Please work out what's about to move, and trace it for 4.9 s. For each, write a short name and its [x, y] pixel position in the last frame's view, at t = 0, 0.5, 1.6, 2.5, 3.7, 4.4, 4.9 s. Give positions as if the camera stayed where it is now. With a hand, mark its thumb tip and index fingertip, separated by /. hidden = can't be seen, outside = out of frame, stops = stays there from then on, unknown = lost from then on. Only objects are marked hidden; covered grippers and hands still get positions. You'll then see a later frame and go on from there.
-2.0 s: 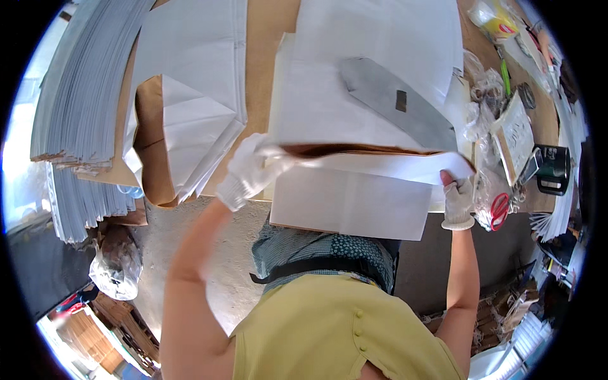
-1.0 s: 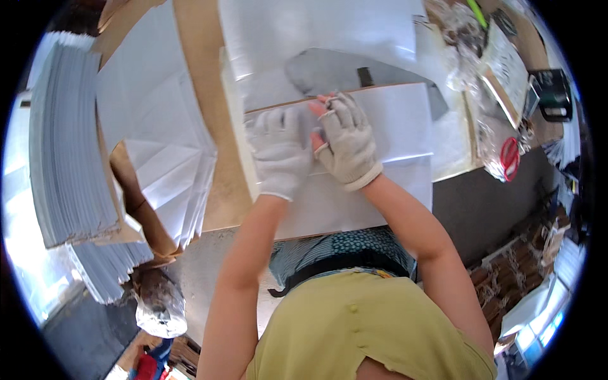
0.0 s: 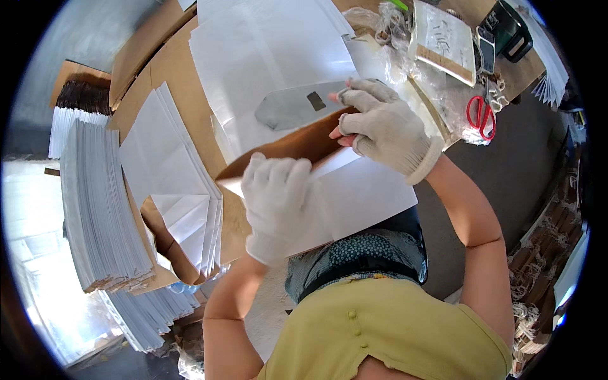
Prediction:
white paper bag with brown lining: [285, 109] [301, 106] [312, 143] [300, 145] [304, 144] [303, 126] [297, 114]
left hand: [309, 181]/[307, 172] [355, 167]/[350, 160] [332, 130]/[323, 133] [224, 167]/[255, 156] [288, 175]/[267, 152] [311, 165]/[285, 137] [306, 178]/[281, 153]
right hand: [350, 132]/[350, 127] [395, 139]/[391, 133] [359, 217]/[346, 202] [324, 146]/[312, 117] [355, 236]/[336, 228] [337, 167]/[334, 129] [377, 103]/[385, 82]

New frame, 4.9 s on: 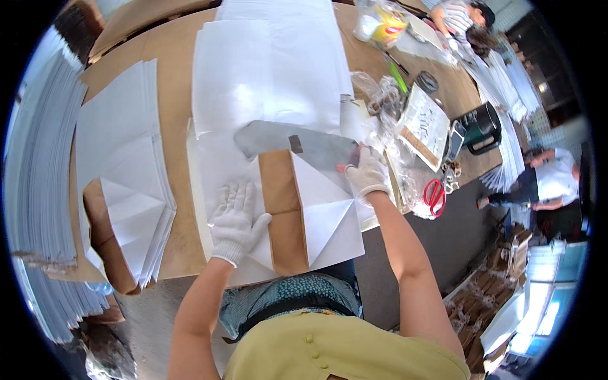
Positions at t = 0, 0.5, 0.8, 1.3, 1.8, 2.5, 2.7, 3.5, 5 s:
white paper bag with brown lining: [275, 152] [272, 165] [272, 173] [272, 173] [274, 181] [271, 169] [270, 172] [274, 163] [288, 128]
grey metal template plate: [297, 144] [307, 212] [274, 214] [271, 214] [272, 211] [311, 193] [311, 193] [311, 193] [301, 175]
left hand: [264, 215]/[247, 184] [234, 243]/[225, 217] [223, 239]/[223, 228] [244, 249]/[245, 241] [253, 246]/[252, 241] [254, 206]/[259, 196] [254, 211]/[262, 204] [274, 210]/[268, 186] [233, 171]/[232, 173]
right hand: [347, 164]/[360, 148] [374, 193]/[370, 181] [345, 195]/[345, 185] [335, 191]/[336, 177] [340, 229]/[333, 208] [329, 215]/[320, 173] [326, 217]/[320, 188] [280, 198]/[277, 181] [360, 183]/[355, 172]

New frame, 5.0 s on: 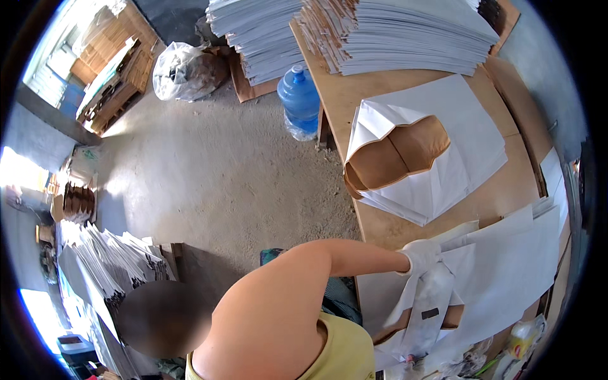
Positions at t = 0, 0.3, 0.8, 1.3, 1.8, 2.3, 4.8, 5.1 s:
white paper bag with brown lining: [465, 299] [471, 201] [458, 188] stops
grey metal template plate: [428, 313] [467, 303] [483, 287] stops
white paper bag with brown lining: [380, 294] [380, 294] [380, 294] [432, 289] [490, 275] [519, 262] [431, 289] [434, 296]
stack of flat white paper bags: hidden hidden [546, 247] [546, 247] [546, 247] [506, 258] [422, 297] [372, 316]
left hand: [438, 261]/[434, 257] [437, 151]/[441, 147] [358, 87]/[346, 79] [378, 255]/[368, 252] [465, 231]/[461, 228] [510, 222]/[507, 211] [423, 249]/[426, 225] [387, 258]/[401, 259]
right hand: [409, 355]/[417, 349] [440, 360]/[445, 355] [390, 371]/[396, 369] [376, 354]/[372, 357] [455, 339]/[453, 340] [492, 319]/[489, 323] unknown

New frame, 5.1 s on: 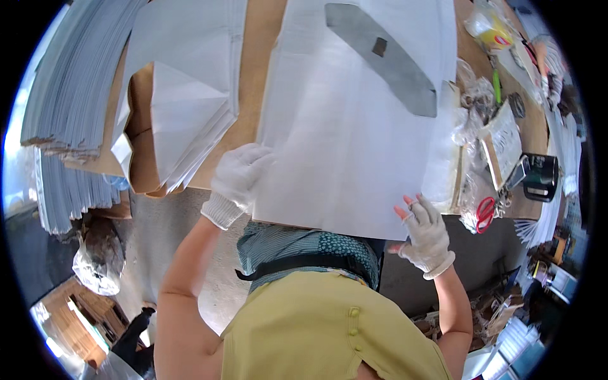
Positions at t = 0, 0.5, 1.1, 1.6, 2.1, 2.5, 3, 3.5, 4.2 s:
white paper bag with brown lining: [351, 119] [350, 108] [356, 99] [351, 98] [351, 99] [364, 89] [384, 89] [356, 115] [356, 119]
left hand: [266, 169]/[273, 153] [259, 162]/[263, 158] [275, 124]/[265, 132] [317, 134]/[313, 111] [310, 125]/[307, 107] [321, 110]/[325, 88] [329, 154]/[346, 132] [349, 194]/[341, 187] [360, 159]/[355, 151]
right hand: [399, 240]/[403, 213] [457, 188]/[453, 183] [425, 139]/[423, 148] [412, 135]/[420, 124] [378, 130]/[387, 110] [414, 139]/[425, 123] [429, 149]/[432, 141] [423, 159]/[421, 152] [391, 189]/[400, 167]

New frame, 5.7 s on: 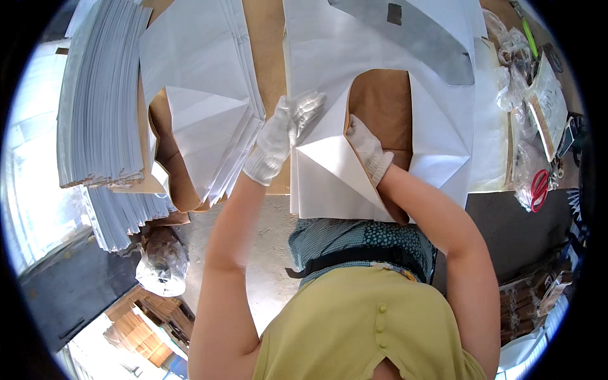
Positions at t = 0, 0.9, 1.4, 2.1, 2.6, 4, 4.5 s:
grey metal template plate: [397, 19] [397, 19] [397, 19] [409, 24] [383, 148] [388, 128] [446, 149]
white paper bag with brown lining: [380, 100] [385, 104] [382, 87] [390, 80] [382, 90] [383, 107] [378, 90]
left hand: [282, 96]/[315, 97] [350, 126]/[329, 92] [367, 141]/[351, 99] [352, 154]/[339, 116] [318, 169]/[318, 146] [351, 147]/[344, 125] [351, 136]/[361, 125]
right hand: [325, 141]/[327, 123] [383, 223]/[371, 212] [415, 157]/[423, 126] [474, 83]/[483, 73] [470, 152]/[470, 139] [436, 165]/[437, 129] [433, 165]/[432, 124]

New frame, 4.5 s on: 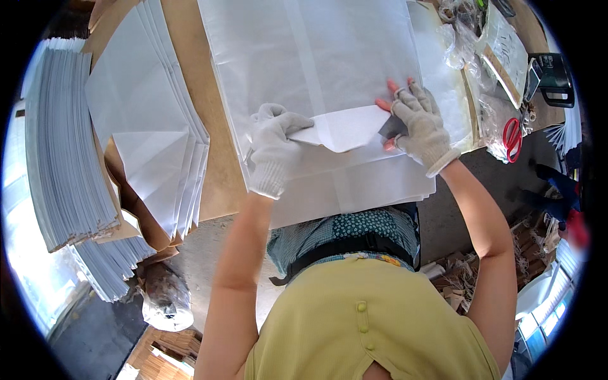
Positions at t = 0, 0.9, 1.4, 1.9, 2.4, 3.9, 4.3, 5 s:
grey metal template plate: [391, 126] [391, 126] [320, 143] [357, 23] [327, 34] stops
white paper bag with brown lining: [318, 81] [319, 77] [316, 68] [173, 98] [147, 136] stops
white paper bag with brown lining: hidden hidden hidden [329, 52] [327, 52] [328, 72] [331, 75] [322, 76]
left hand: [300, 135]/[307, 121] [320, 129]/[315, 109] [243, 170]/[254, 161] [103, 187]/[106, 181] [114, 198]/[110, 206] [259, 112]/[249, 117] [314, 128]/[285, 97] [307, 118]/[284, 97]
right hand: [393, 142]/[382, 102] [337, 123]/[327, 101] [406, 138]/[403, 98] [451, 50]/[447, 45] [434, 167]/[432, 137] [414, 77]/[416, 79] [417, 72]/[419, 74] [359, 88]/[358, 58]

